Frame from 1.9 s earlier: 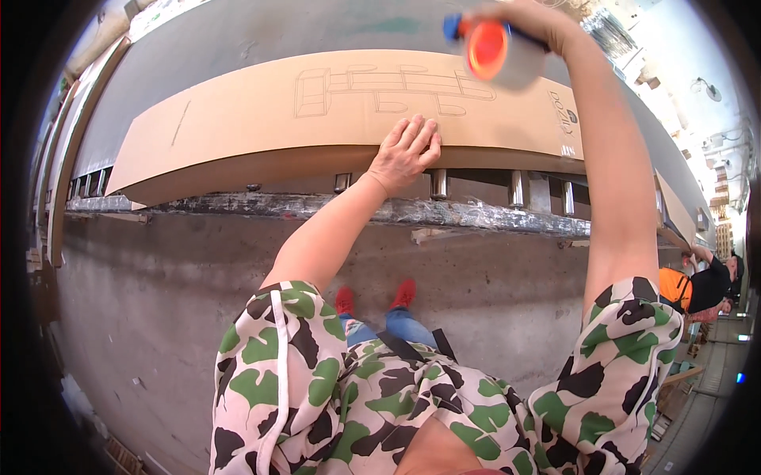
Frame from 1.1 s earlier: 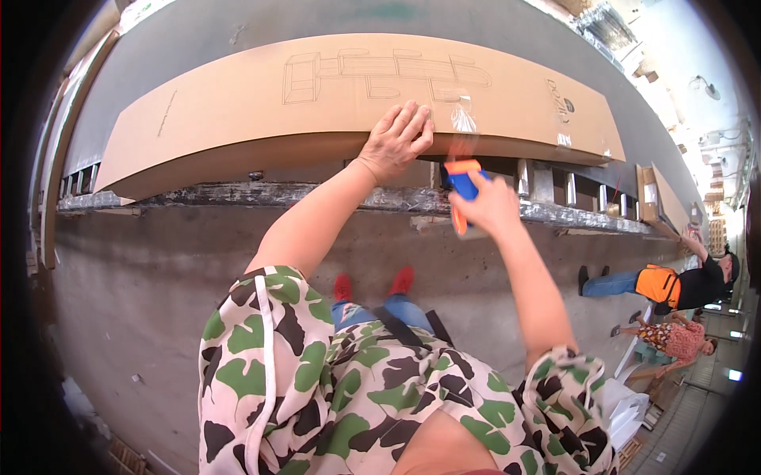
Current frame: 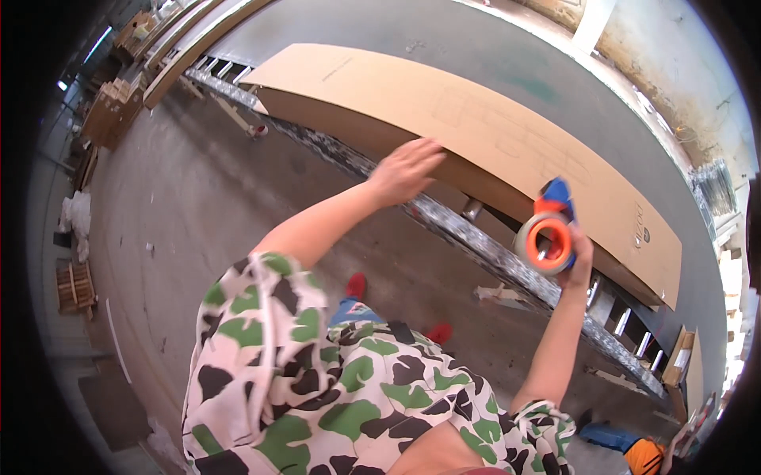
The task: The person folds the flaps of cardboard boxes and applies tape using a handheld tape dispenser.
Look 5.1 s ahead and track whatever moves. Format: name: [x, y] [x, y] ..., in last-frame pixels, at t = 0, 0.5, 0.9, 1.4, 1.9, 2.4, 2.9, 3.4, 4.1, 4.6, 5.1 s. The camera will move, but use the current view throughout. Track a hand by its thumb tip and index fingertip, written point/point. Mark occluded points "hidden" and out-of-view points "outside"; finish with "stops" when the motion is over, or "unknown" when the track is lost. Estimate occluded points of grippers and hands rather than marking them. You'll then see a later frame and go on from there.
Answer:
blue and orange tape dispenser: [548, 230] [533, 151] [490, 114] [490, 114] [490, 114] [490, 114] [490, 114] [519, 146] [372, 117] [368, 164] [358, 192]
long DOZILY cardboard box: [476, 148] [476, 148] [439, 150] [434, 162] [434, 158] [422, 156] [445, 163] [433, 137] stops
left hand: [428, 183]/[441, 156] [362, 146]/[358, 120] [353, 144]/[350, 127] [366, 148]/[391, 100] [363, 143]/[377, 99] [361, 140]/[375, 106] [360, 141]/[374, 114] [361, 141]/[377, 112] [363, 131]/[374, 113] [359, 128]/[369, 109] [394, 142]/[407, 106]
right hand: [570, 225]/[558, 209] [537, 139]/[553, 110] [398, 161]/[389, 115] [382, 153]/[380, 115] [388, 90]/[399, 66] [398, 62]/[413, 59] [415, 61]/[419, 57] [522, 155]/[525, 172] [362, 122]/[400, 116] [361, 143]/[386, 158] [362, 179]/[381, 178]

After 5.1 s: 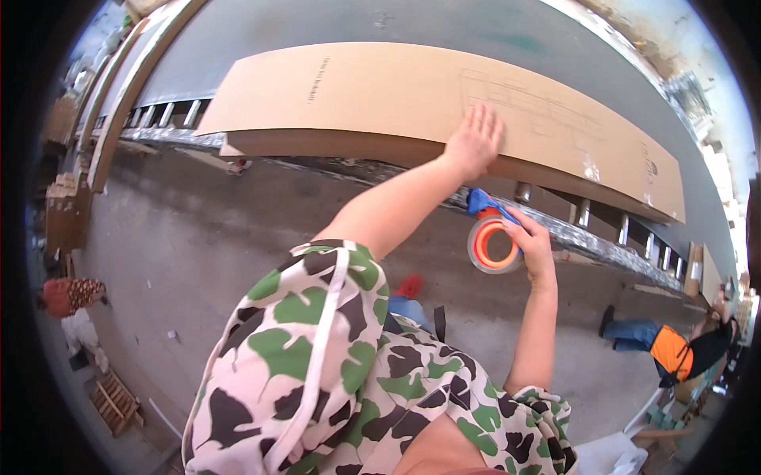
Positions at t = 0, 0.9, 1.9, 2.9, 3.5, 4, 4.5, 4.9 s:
blue and orange tape dispenser: [492, 234] [341, 131] [361, 208] [256, 191] [309, 211] [347, 214] [352, 131] [288, 128]
left hand: [484, 158]/[496, 118] [332, 139]/[340, 125] [338, 143]/[336, 106] [237, 144]/[240, 126] [261, 145]/[245, 104] [287, 172]/[320, 202] [221, 123]/[224, 133] [195, 128]/[172, 140]
right hand: [505, 225]/[506, 211] [333, 114]/[370, 107] [350, 198]/[375, 181] [235, 195]/[261, 172] [308, 204]/[312, 194] [359, 246]/[341, 197] [369, 160]/[331, 125] [293, 154]/[279, 127]

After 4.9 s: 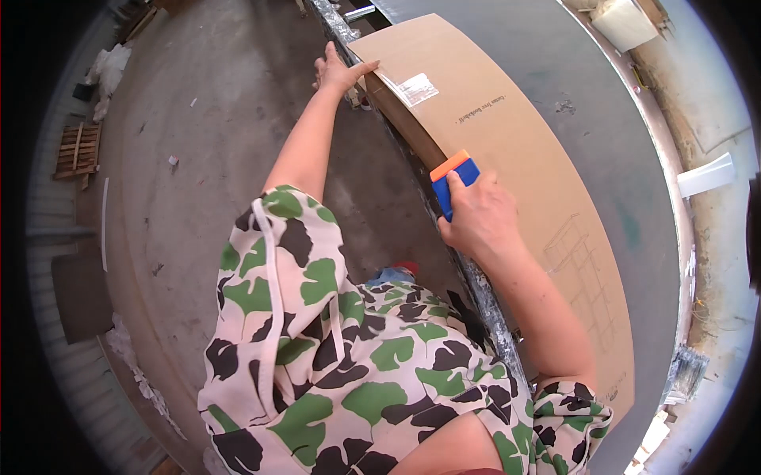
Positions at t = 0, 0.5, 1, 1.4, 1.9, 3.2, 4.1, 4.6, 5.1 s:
blue and orange tape dispenser: [454, 184] [412, 159] [487, 211] [536, 328] [541, 329] [355, 237] stops
long DOZILY cardboard box: [523, 196] [523, 196] [523, 196] [523, 196] [523, 196] [446, 124] [364, 132] [329, 219] [335, 181]
left hand: [366, 62]/[333, 46] [386, 55]/[345, 52] [452, 84]/[400, 84] [503, 200]/[465, 185] [512, 276]/[526, 268] [409, 102]/[378, 106] [352, 188]/[355, 174] [329, 287]/[337, 295] [359, 267]/[351, 227]
right hand: [442, 221]/[451, 181] [417, 213]/[428, 185] [488, 256]/[488, 239] [520, 347]/[532, 324] [525, 334]/[533, 318] [583, 204]/[580, 201] [455, 238]/[484, 227] [402, 265]/[425, 234] [400, 258]/[389, 230]

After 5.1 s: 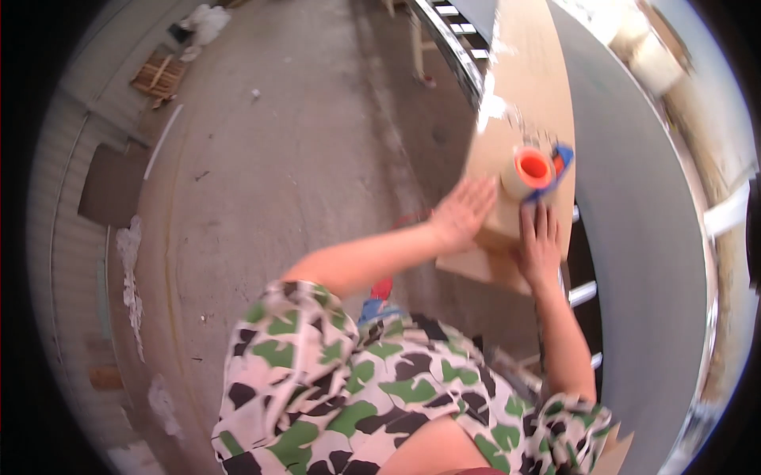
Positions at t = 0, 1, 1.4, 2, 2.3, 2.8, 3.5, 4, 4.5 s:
blue and orange tape dispenser: [535, 171] [535, 171] [523, 101] [507, 109] [492, 133] [502, 171] [593, 149] [524, 128] [410, 62]
long DOZILY cardboard box: [523, 119] [502, 58] [503, 57] [499, 65] [497, 66] [519, 71] [542, 69] [502, 48] [481, 42]
left hand: [477, 242]/[497, 189] [492, 194]/[503, 150] [503, 189]/[514, 152] [503, 174]/[510, 138] [495, 168]/[503, 135] [503, 169]/[534, 141] [517, 167]/[542, 138] [496, 120]/[519, 115] [494, 116]/[517, 113]
right hand: [518, 250]/[527, 209] [527, 201]/[538, 171] [556, 130]/[556, 152] [544, 129]/[551, 139] [504, 177]/[528, 164] [504, 179]/[519, 191] [594, 184]/[586, 184] [538, 188]/[534, 185] [418, 105]/[436, 116]

